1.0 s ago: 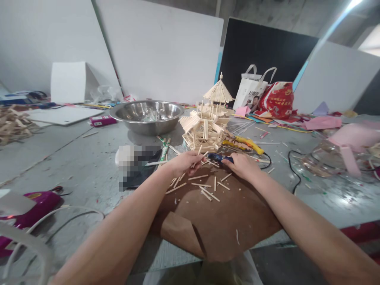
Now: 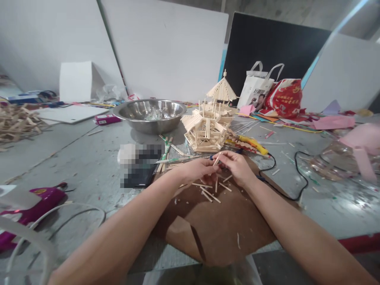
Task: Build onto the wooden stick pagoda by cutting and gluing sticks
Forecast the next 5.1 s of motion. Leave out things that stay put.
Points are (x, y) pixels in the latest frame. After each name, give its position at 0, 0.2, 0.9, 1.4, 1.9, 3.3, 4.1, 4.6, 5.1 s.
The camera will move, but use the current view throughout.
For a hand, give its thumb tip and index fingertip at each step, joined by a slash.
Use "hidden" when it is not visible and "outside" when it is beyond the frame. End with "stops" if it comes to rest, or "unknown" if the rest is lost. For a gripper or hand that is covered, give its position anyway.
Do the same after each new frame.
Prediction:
short wooden stick: (217, 160) (226, 157) (227, 156) (225, 158) (226, 157) (244, 155) (230, 160) (227, 159) (225, 155)
long wooden stick: hidden hidden hidden hidden hidden (226, 150) (220, 163) (216, 166) (210, 169)
clear and green plastic wrapper: hidden hidden hidden hidden hidden (206, 206) (253, 213) stops
left hand: (220, 167)/(219, 174) (187, 156)/(186, 156) (175, 154)/(179, 155) (181, 150)/(182, 145) (183, 155)/(180, 157) (220, 162)/(209, 173) (223, 166)/(221, 171) (226, 165)/(220, 174) (223, 164)/(219, 172)
right hand: (220, 156)/(217, 157) (231, 148)/(229, 150) (220, 156)/(222, 159) (218, 159)/(219, 162) (220, 155)/(218, 162) (245, 139)/(243, 145) (235, 147)/(225, 150) (233, 148)/(220, 146) (225, 152)/(222, 151)

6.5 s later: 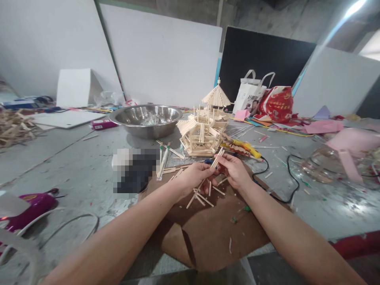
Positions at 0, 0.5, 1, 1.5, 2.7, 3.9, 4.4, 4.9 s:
long wooden stick: (205, 177) (205, 180) (205, 181) (205, 181) (204, 178) (204, 179) (203, 178) (199, 183)
left hand: (219, 169)/(218, 176) (220, 172)/(217, 178) (220, 173)/(216, 178) (221, 174)/(215, 179) (221, 170)/(220, 175) (220, 170)/(216, 178) (219, 167)/(217, 173) (213, 174)/(212, 180)
right hand: (217, 158)/(216, 157) (217, 158)/(217, 161) (216, 159)/(217, 161) (216, 159)/(217, 162) (217, 158)/(219, 161) (216, 158)/(217, 161) (218, 157)/(219, 162) (212, 162)/(214, 166)

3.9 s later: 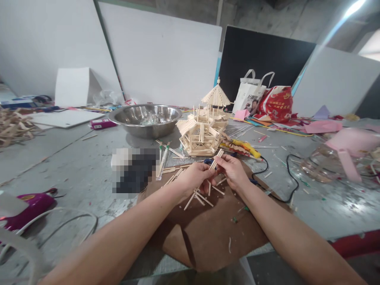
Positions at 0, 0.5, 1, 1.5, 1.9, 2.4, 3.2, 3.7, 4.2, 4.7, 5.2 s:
short wooden stick: (218, 159) (220, 158) (215, 162) (212, 164) (213, 163) (212, 163) (213, 162) (214, 162) stops
long wooden stick: (203, 179) (203, 177) (199, 183) (196, 186) (196, 185) (196, 186) (197, 186) (198, 185) (200, 181) stops
left hand: (219, 170)/(215, 178) (219, 167)/(217, 173) (213, 173)/(212, 180) (210, 174)/(211, 181) (211, 174)/(211, 182) (210, 174)/(210, 182) (211, 172)/(212, 181) (212, 175)/(210, 182) (212, 175)/(209, 182) (212, 174)/(209, 181) (209, 174)/(208, 179)
right hand: (215, 158)/(216, 161) (217, 157)/(219, 162) (211, 162)/(214, 166) (211, 163)/(212, 168) (212, 162)/(212, 166) (207, 168)/(206, 170) (207, 168)/(207, 171) (208, 168)/(208, 171) (208, 166)/(209, 169) stops

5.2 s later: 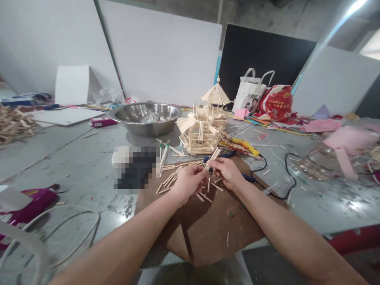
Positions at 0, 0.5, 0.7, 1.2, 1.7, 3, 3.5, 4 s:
blue ratchet cutter: (207, 159) (207, 159) (207, 159) (207, 159) (207, 159) (224, 156) (229, 138) (228, 141)
long wooden stick: (200, 176) (202, 174) (203, 172) (204, 170) (200, 159) (194, 154) (188, 152) (193, 154)
left hand: (208, 171)/(207, 175) (208, 170)/(209, 179) (207, 172)/(207, 181) (204, 170)/(206, 174) (199, 164)/(199, 173) (193, 158)/(193, 167) (190, 155)/(190, 160) (196, 158)/(194, 164)
right hand: (208, 162)/(211, 167) (208, 161)/(212, 165) (209, 161)/(214, 166) (209, 160)/(215, 166) (212, 159)/(215, 165) (235, 164)/(232, 159) (228, 158)/(224, 154) (225, 169)/(217, 156)

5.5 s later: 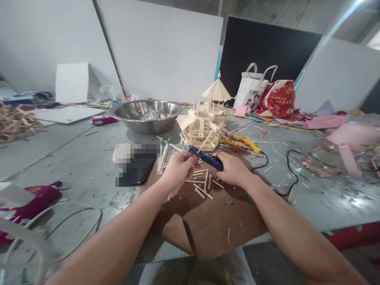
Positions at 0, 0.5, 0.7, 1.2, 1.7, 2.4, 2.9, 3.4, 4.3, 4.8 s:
blue ratchet cutter: (207, 158) (206, 158) (206, 158) (219, 146) (216, 147) (217, 147) (220, 143) stops
long wooden stick: (198, 150) (198, 150) (198, 150) (206, 143) (205, 143) (206, 143) (210, 139) stops
bunch of short wooden sticks: (204, 187) (204, 187) (204, 187) (204, 187) (204, 187) (204, 187) (210, 188) (208, 167) (203, 157) (192, 154)
left hand: (200, 157)/(197, 165) (196, 156)/(195, 166) (196, 156)/(198, 162) (208, 176)/(204, 177) (203, 174)/(200, 176) (195, 169)/(197, 170) (225, 201)/(224, 205) (210, 173)/(211, 173) (209, 166)/(210, 166) (201, 188)/(202, 191)
right hand: (218, 171)/(211, 159) (215, 170)/(213, 166) (214, 170)/(213, 167) (221, 157)/(223, 157) (219, 158)/(221, 158) (220, 158)/(222, 157) (222, 155)/(224, 154) stops

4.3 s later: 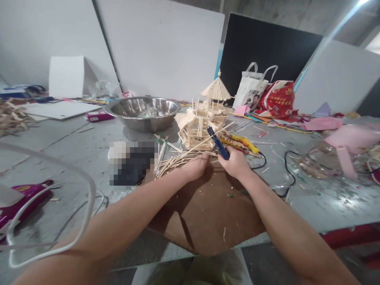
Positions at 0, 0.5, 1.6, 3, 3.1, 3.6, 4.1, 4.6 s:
blue ratchet cutter: (218, 143) (219, 143) (217, 145) (203, 159) stops
long wooden stick: (208, 139) (209, 139) (207, 140) (195, 153) stops
bunch of short wooden sticks: (201, 158) (189, 154) (189, 154) hidden hidden hidden hidden hidden
left hand: (207, 166)/(207, 166) (199, 189)/(200, 192) (199, 176)/(197, 173) (191, 160)/(192, 166) (191, 160)/(193, 167) (191, 162)/(194, 167) (189, 163)/(193, 159) (191, 162)/(195, 163)
right hand: (220, 156)/(221, 155) (220, 156)/(221, 154) (220, 157)/(221, 156) (208, 172)/(206, 157) (209, 172)/(206, 157) (210, 173)/(206, 155) stops

